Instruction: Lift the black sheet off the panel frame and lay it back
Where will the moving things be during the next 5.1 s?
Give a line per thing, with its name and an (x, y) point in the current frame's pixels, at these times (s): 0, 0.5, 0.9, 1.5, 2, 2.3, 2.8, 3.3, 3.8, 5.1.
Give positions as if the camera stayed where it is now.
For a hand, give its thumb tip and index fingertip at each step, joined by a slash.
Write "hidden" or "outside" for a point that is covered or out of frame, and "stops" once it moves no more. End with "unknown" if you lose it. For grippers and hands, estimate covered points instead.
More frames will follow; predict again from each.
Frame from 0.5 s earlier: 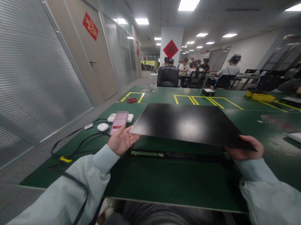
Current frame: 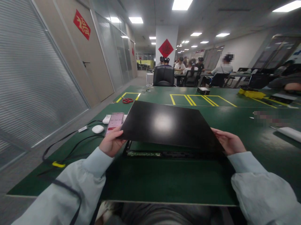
glossy black sheet: (168, 125) (167, 127) (168, 129) (169, 130) (169, 130) (169, 130) (170, 130) (169, 129) (170, 129) (170, 132)
left hand: (124, 132)/(127, 122) (128, 134)/(131, 127) (130, 136)/(133, 128) (133, 138)/(136, 129) (134, 138)/(137, 129) (134, 137)/(136, 128) (133, 136)/(133, 125) (134, 137)/(133, 126) (134, 137)/(133, 127) (135, 143)/(135, 134)
right hand: (215, 134)/(211, 127) (214, 134)/(212, 127) (215, 133)/(212, 129) (214, 135)/(211, 131) (212, 135)/(210, 133) (212, 135)/(210, 134) (213, 136)/(211, 135) stops

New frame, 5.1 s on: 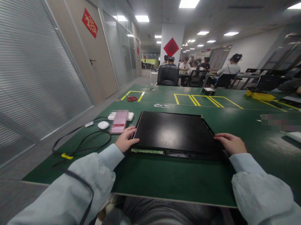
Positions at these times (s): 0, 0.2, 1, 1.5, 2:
left hand: (139, 140)/(139, 132) (139, 140)/(139, 132) (138, 139)/(138, 128) (138, 138)/(135, 126) (136, 137)/(136, 125)
right hand: (217, 137)/(216, 137) (217, 137)/(216, 137) (217, 137)/(216, 137) (212, 138)/(209, 133) (210, 140)/(208, 134)

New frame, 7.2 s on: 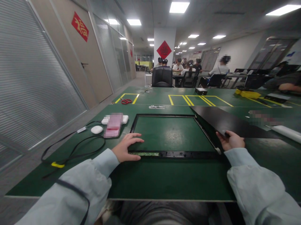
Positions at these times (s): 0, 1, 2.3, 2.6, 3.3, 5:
glossy black sheet: (226, 122) (224, 122) (206, 118) (206, 118) (206, 118) (178, 122)
left hand: (140, 158)/(143, 142) (140, 155)/(143, 142) (139, 148)/(142, 147) (140, 150)/(142, 146) (139, 150)/(142, 146) (127, 130)/(133, 127)
right hand: (223, 128)/(232, 131) (218, 133)/(220, 131) (216, 131)/(219, 130) unknown

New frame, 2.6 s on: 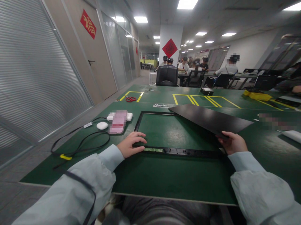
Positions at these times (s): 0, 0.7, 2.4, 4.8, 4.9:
glossy black sheet: (211, 119) (211, 119) (183, 121) (172, 129) (172, 129)
left hand: (143, 148)/(145, 144) (142, 148)/(145, 144) (132, 128)/(137, 125) (138, 137)/(140, 126) (138, 137)/(138, 125)

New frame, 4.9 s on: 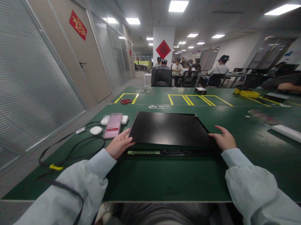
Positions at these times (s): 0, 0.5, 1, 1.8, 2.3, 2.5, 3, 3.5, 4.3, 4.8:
left hand: (134, 140)/(134, 128) (134, 140)/(135, 127) (134, 140)/(135, 129) (135, 142)/(134, 131) (136, 141)/(135, 131) (136, 141)/(135, 131) (135, 139)/(135, 131) (136, 143)/(134, 137) (138, 144)/(135, 138) (138, 145)/(135, 138)
right hand: (210, 134)/(214, 127) (210, 134)/(211, 130) (209, 135)/(209, 133) (209, 135)/(208, 134) stops

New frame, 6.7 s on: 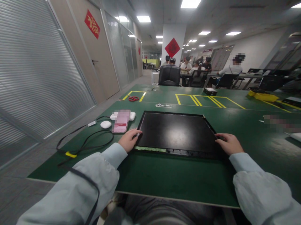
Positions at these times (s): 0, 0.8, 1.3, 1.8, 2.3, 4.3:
glossy black sheet: (176, 131) (175, 129) (176, 129) (176, 129) (175, 129) (178, 122)
left hand: (137, 138)/(142, 132) (140, 133)/(137, 125) (139, 131)/(136, 124) (141, 132)/(140, 125) (141, 130)/(143, 127) (135, 128)/(138, 122)
right hand: (216, 139)/(214, 136) (215, 140)/(213, 137) (215, 140)/(213, 136) (215, 140)/(213, 137) (215, 140)/(213, 136) (226, 132)/(220, 129)

